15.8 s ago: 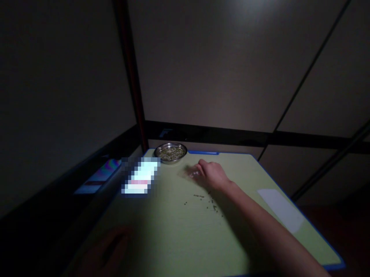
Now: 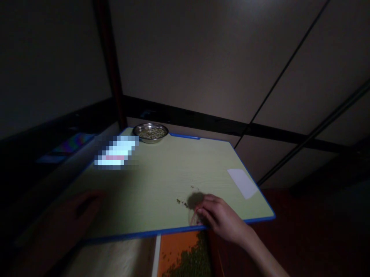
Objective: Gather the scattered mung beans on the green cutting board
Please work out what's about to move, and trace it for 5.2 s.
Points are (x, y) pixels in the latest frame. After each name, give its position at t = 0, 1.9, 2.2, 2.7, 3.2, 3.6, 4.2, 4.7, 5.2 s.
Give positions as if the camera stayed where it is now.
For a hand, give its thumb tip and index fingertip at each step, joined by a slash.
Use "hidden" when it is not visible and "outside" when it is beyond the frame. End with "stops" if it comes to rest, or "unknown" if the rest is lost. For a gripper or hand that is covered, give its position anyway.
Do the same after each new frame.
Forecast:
clear plastic protractor: (197, 218) (190, 185) (192, 172) (182, 175) (188, 204) (179, 201) (176, 202) (164, 187) (154, 179)
white paper card: (243, 183) (243, 183) (243, 183) (243, 183) (240, 182) (233, 187) (228, 187) (228, 190) (228, 191)
scattered mung beans: (184, 203) (184, 203) (184, 203) (184, 203) (186, 205) (179, 201) (177, 203) (164, 190) (158, 185)
left hand: (96, 199)/(100, 195) (192, 182)/(190, 186) (195, 173)/(191, 178) (183, 174)/(181, 178) (189, 193)/(191, 197) (181, 189)/(182, 191) (178, 191)/(176, 195) (169, 179)/(162, 187) (155, 173)/(150, 179)
right hand: (200, 210)/(196, 218) (236, 198)/(233, 195) (236, 199)/(233, 196) (242, 183)/(248, 179) (237, 183)/(245, 180) (235, 180)/(235, 181) (233, 183)/(233, 181) (233, 185)/(233, 183) (233, 187)/(233, 184)

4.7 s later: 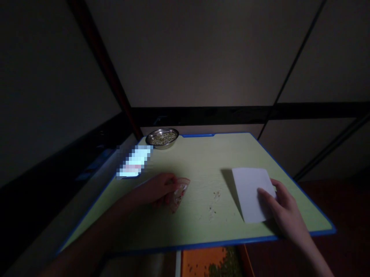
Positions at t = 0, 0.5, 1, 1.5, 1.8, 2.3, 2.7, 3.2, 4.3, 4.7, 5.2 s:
clear plastic protractor: (180, 193) (168, 186) (157, 217) (176, 189) (181, 171) (174, 160) (181, 163) (184, 175) (185, 174) (183, 174) (181, 176)
white paper card: (254, 194) (255, 196) (255, 199) (254, 199) (255, 200) (254, 184) (260, 183) stops
scattered mung beans: (181, 196) (174, 191) (180, 185) (180, 185) (180, 185) (180, 185) (180, 185) (180, 185) (179, 182) stops
left hand: (183, 185)/(178, 193) (168, 180)/(165, 186) (152, 210)/(156, 215) (172, 187)/(175, 190) (178, 168)/(178, 171) (169, 159)/(169, 161) (180, 166)/(183, 161) (170, 161)/(169, 164) stops
right hand: (261, 188)/(261, 183) (261, 190)/(260, 185) (262, 190)/(259, 185) (261, 192)/(257, 187) (262, 193)/(258, 185) (260, 173)/(261, 167) (184, 166)/(181, 168) (199, 176)/(187, 177) (196, 173)/(187, 173) (195, 176)/(186, 175) (194, 176)/(184, 175)

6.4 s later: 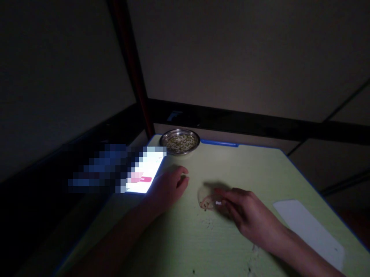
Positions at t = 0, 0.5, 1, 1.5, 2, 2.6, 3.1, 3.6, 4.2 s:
clear plastic protractor: (208, 199) (214, 198) (223, 201) (218, 199) (213, 198) (196, 200) (196, 201) (195, 208) (193, 209)
scattered mung beans: (205, 205) (206, 205) (207, 206) (206, 206) (205, 205) (205, 210) (205, 210) (203, 212) (203, 214)
right hand: (225, 206)/(211, 200) (234, 206)/(218, 202) (241, 208)/(228, 204) (235, 204)/(220, 201) (234, 209)/(220, 207) (213, 205)/(202, 204) (211, 205)/(204, 207) (211, 211)/(202, 211) (209, 211)/(204, 216)

